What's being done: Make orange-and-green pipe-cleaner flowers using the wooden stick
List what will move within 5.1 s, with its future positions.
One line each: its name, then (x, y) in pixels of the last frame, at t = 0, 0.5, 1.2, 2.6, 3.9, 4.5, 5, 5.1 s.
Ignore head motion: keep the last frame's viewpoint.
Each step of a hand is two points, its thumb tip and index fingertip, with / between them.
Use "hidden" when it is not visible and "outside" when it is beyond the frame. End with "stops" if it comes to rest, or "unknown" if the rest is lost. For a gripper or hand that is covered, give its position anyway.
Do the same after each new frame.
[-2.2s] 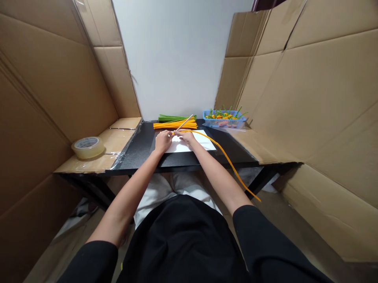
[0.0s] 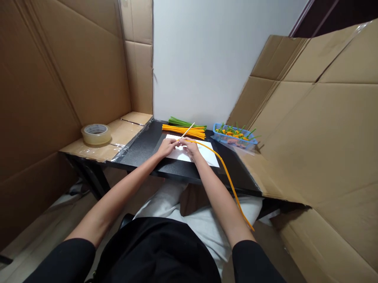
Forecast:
orange pipe cleaner: (226, 168) (224, 169) (225, 169) (222, 165) (222, 160) stops
left hand: (181, 142)/(179, 147) (179, 141)/(179, 147) (182, 144)/(178, 139) (181, 142)/(179, 141) (181, 139)/(178, 139) (179, 144)/(177, 145) (182, 144)/(181, 148) (183, 145)/(180, 147)

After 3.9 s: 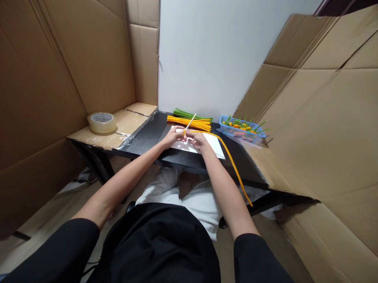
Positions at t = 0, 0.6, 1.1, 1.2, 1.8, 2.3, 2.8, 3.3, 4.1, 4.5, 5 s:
orange pipe cleaner: (228, 152) (226, 151) (226, 153) (226, 153) (224, 151) (224, 152) (221, 157) (223, 147) stops
left hand: (186, 129)/(184, 129) (184, 134)/(182, 136) (187, 135)/(186, 138) (188, 135)/(186, 138) (185, 136)/(181, 130) (185, 135)/(182, 127) (189, 139)/(185, 133) (185, 136)/(180, 130) (189, 140)/(184, 133) (187, 138)/(184, 132) (188, 136)/(185, 131)

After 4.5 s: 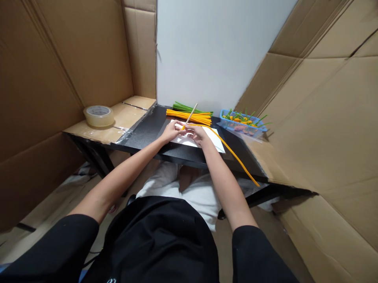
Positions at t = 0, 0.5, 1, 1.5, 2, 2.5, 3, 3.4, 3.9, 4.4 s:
orange pipe cleaner: (224, 142) (225, 142) (224, 141) (224, 141) (223, 144) (222, 140) (223, 139) (222, 139) (219, 129) (218, 127)

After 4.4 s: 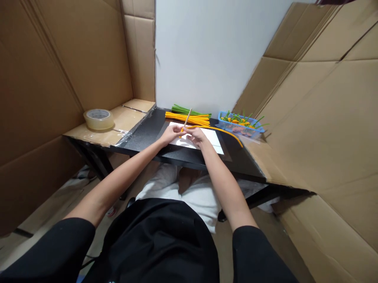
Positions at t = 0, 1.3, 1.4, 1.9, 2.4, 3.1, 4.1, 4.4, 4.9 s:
orange pipe cleaner: (216, 129) (217, 127) (216, 126) (214, 128) (214, 125) (214, 125) (211, 124) (213, 125) (209, 128)
left hand: (187, 133)/(182, 132) (183, 133)/(180, 130) (182, 133)/(179, 130) (185, 132)/(180, 129) (185, 132)/(180, 128) (186, 133)/(181, 126) (186, 129)/(180, 129) (187, 130)/(180, 128) (183, 131)/(176, 126)

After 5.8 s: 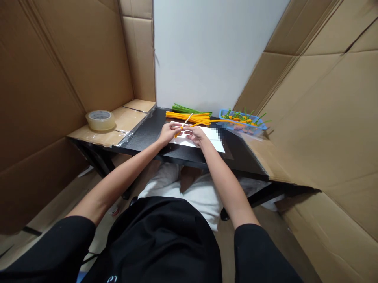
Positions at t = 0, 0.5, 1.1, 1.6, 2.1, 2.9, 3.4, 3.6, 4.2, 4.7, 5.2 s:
orange pipe cleaner: (211, 122) (209, 125) (207, 121) (206, 124) (211, 120) (209, 123) (204, 126) (207, 126) (204, 125) stops
left hand: (185, 129)/(181, 126) (185, 126)/(181, 125) (186, 131)/(180, 125) (186, 130)/(180, 124) (185, 129)/(180, 125) (185, 128)/(180, 124) (184, 126)/(179, 123) (184, 127)/(179, 123) (185, 129)/(180, 124) (179, 127)/(180, 124) (177, 127)/(179, 125)

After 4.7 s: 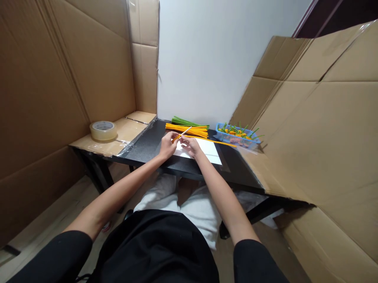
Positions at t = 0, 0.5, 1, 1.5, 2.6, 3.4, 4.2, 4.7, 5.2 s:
orange pipe cleaner: (204, 139) (202, 138) (203, 139) (203, 139) (203, 139) (201, 139) (202, 138) (197, 138) (195, 138)
left hand: (178, 139)/(179, 137) (176, 139)/(179, 137) (176, 139)/(178, 137) (178, 138)/(178, 136) (179, 137)/(175, 135) (180, 137)/(177, 138) (180, 141)/(176, 138) (183, 138)/(178, 137) (185, 142)/(179, 138)

